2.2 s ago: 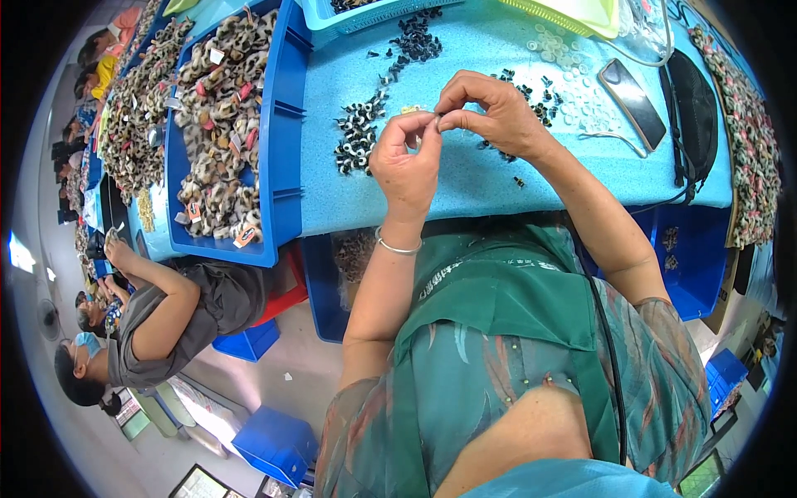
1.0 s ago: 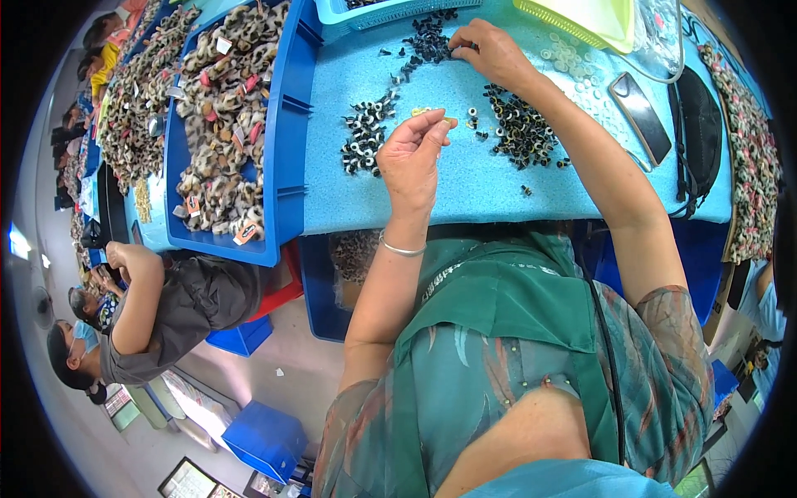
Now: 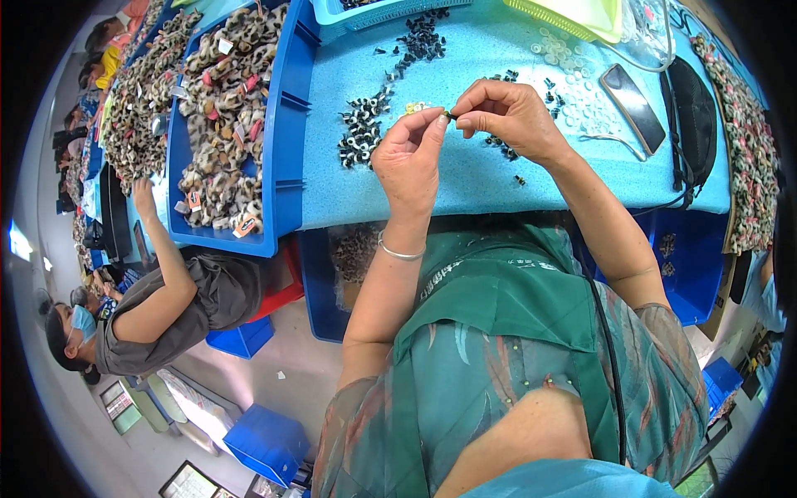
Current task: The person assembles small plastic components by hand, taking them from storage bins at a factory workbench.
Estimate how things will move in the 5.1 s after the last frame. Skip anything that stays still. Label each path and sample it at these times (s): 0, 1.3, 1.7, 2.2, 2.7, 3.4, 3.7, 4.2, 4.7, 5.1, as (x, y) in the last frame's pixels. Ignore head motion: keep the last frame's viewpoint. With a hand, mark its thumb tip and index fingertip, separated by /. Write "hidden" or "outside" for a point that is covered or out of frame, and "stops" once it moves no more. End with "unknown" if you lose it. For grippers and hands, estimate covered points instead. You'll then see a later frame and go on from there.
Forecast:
black plastic toy eye: hidden (445, 44) (453, 85) (460, 100) (469, 125) (464, 134) (463, 129) (465, 131) (468, 125) (466, 135)
left hand: (444, 119)/(439, 109) (448, 136)/(447, 126) (444, 139)/(445, 130) (417, 131)/(416, 124) (434, 134)/(432, 128) (428, 118)/(424, 113) (431, 119)/(422, 117) (429, 121)/(421, 113) (456, 121)/(451, 121) (462, 137)/(459, 131)
right hand: (462, 119)/(456, 111) (451, 42)/(450, 34) (461, 86)/(453, 77) (470, 106)/(459, 96) (478, 128)/(463, 109) (471, 137)/(468, 130) (471, 132)/(470, 125) (471, 134)/(471, 130) (475, 129)/(470, 122) (475, 139)/(466, 130)

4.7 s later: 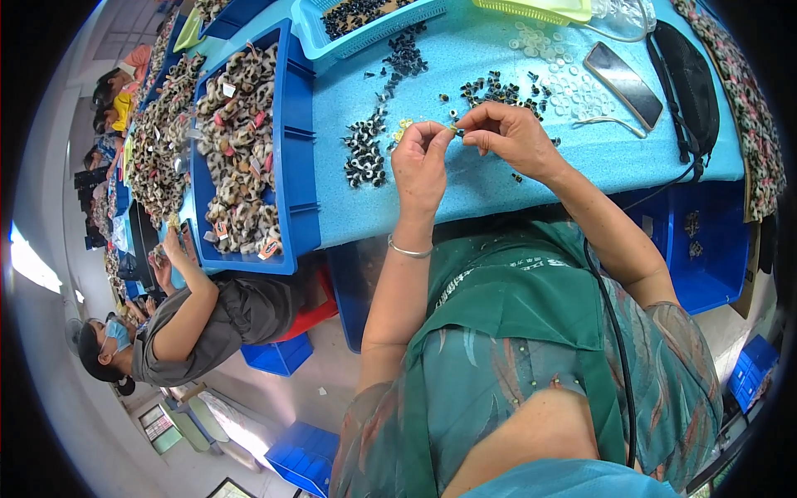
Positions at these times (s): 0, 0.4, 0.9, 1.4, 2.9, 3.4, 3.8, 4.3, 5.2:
black plastic toy eye: hidden hidden hidden (421, 68) hidden (464, 140) (463, 131) (468, 131) (468, 136)
left hand: (449, 130)/(445, 131) (457, 144)/(453, 140) (441, 145)/(439, 141) (433, 130)/(426, 126) (455, 144)/(468, 147) (454, 147)/(450, 141) (442, 125)/(437, 124) (440, 125)/(436, 127) (466, 138)/(462, 134)
right hand: (466, 135)/(461, 129) (469, 145)/(460, 137) (468, 119)/(468, 112) (424, 67)/(427, 59) (469, 142)/(467, 134) (471, 141)/(463, 133) (473, 131)/(468, 124) (479, 132)/(474, 124) (477, 137)/(471, 128)

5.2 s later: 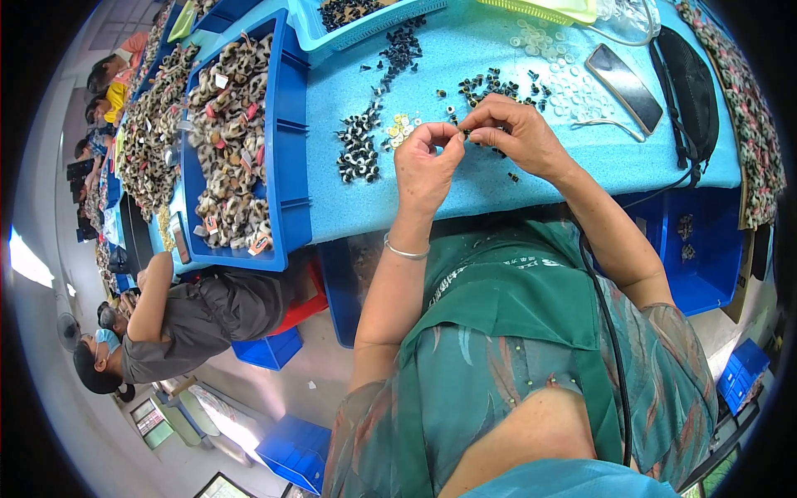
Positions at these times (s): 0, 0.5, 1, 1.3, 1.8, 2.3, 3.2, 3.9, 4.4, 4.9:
small gold ring: hidden hidden hidden hidden (418, 117) (440, 126) hidden hidden hidden hidden
left hand: (462, 135)/(458, 131) (445, 138)/(444, 131) (409, 137)/(407, 133) (425, 125)/(419, 123) (416, 120)/(406, 116) (435, 125)/(432, 122) (412, 132)/(408, 128) (400, 137)/(399, 132) stops
right hand: (474, 134)/(468, 124) (471, 108)/(471, 102) (422, 68)/(429, 62) (427, 66)/(428, 62) (447, 120)/(447, 115) (454, 127)/(451, 121) (399, 83)/(397, 78) (400, 98)/(392, 91) (386, 105)/(388, 94) (419, 133)/(412, 128)

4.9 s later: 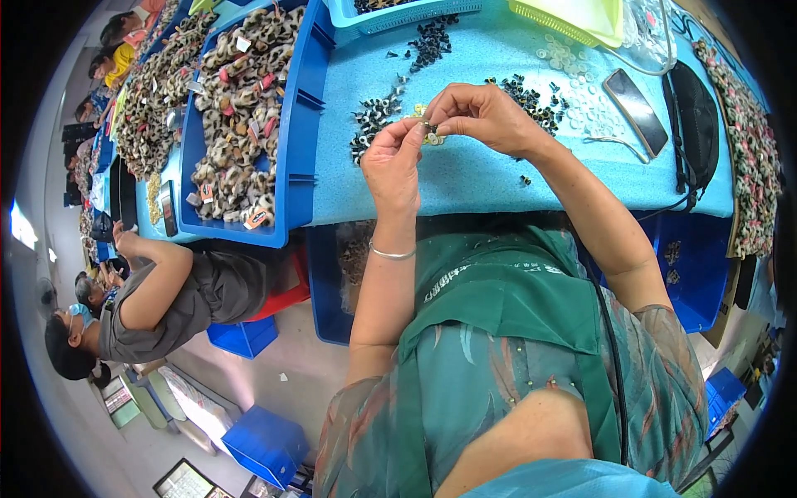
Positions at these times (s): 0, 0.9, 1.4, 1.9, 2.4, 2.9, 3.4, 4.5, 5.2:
black plastic toy eye: hidden hidden hidden hidden (439, 93) (445, 115) (445, 117) hidden hidden
small gold ring: (425, 124) (441, 128) hidden hidden hidden hidden hidden hidden hidden
small gold ring: hidden hidden hidden hidden (427, 110) (441, 115) (443, 118) hidden hidden
left hand: (421, 125)/(418, 120) (439, 128)/(435, 120) (458, 132)/(454, 123) (418, 113)/(418, 108) (422, 113)/(419, 111) (435, 114)/(434, 109) (441, 117)/(436, 113) (424, 120)/(420, 119) (432, 111)/(428, 105)
right hand: (441, 126)/(434, 120) (453, 128)/(448, 118) (476, 111)/(471, 104) (414, 71)/(418, 66) (450, 98)/(445, 93) (453, 117)/(447, 110) (455, 117)/(447, 110) (442, 95)/(442, 89) (448, 112)/(443, 107)

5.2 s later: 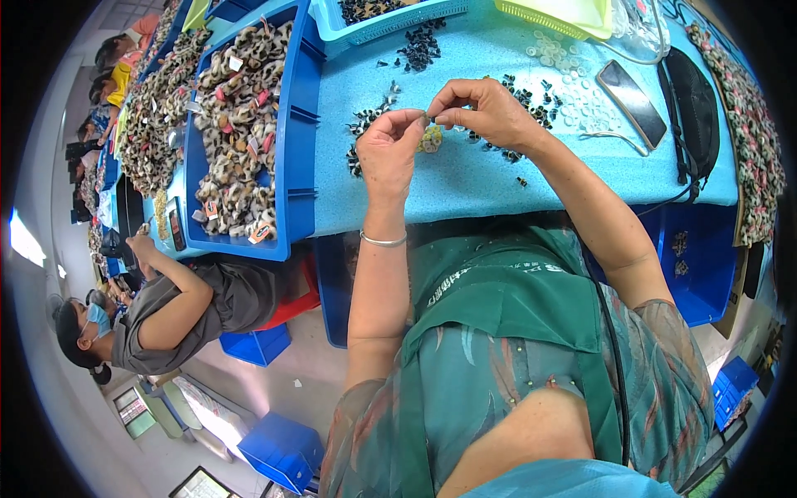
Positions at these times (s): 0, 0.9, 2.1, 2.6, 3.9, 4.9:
black plastic toy eye: hidden hidden hidden (452, 121) (468, 116) hidden
small gold ring: hidden hidden hidden (441, 118) (466, 119) hidden
left hand: (424, 118)/(420, 111) (430, 117)/(424, 108) (436, 125)/(432, 121) (436, 115)/(437, 117) (466, 123)/(462, 117) (425, 114)/(423, 112)
right hand: (440, 117)/(435, 113) (442, 114)/(435, 104) (452, 55)/(455, 52) (460, 123)/(452, 113) (476, 121)/(472, 111) (449, 60)/(446, 51)

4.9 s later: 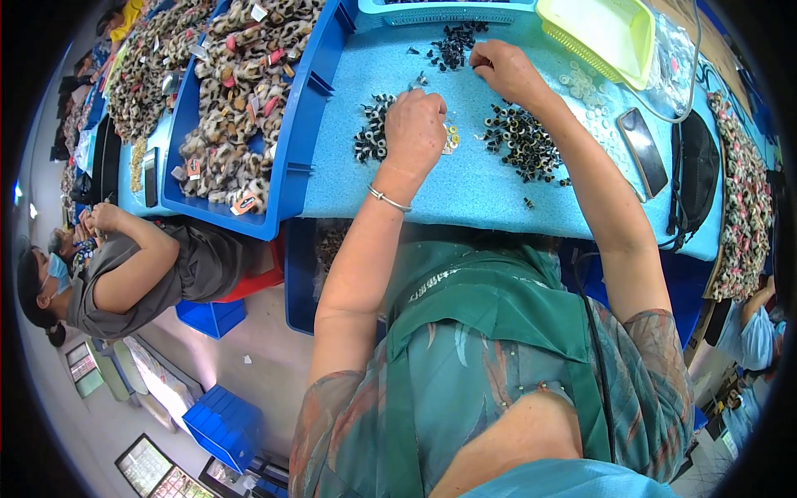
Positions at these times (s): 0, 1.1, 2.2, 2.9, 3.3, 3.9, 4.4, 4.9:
left hand: (439, 112)/(437, 109) (480, 141)/(481, 135) (432, 114)/(430, 111) (461, 131)/(460, 128) (467, 135)/(469, 129) (413, 135)/(414, 129) (435, 133)/(433, 128) (447, 123)/(445, 117)
right hand: (476, 64)/(475, 54) (494, 142)/(490, 131) (470, 63)/(468, 55) (470, 136)/(475, 131) (474, 139)/(478, 128) (482, 85)/(486, 81) (457, 78)/(459, 72) (480, 128)/(479, 120)

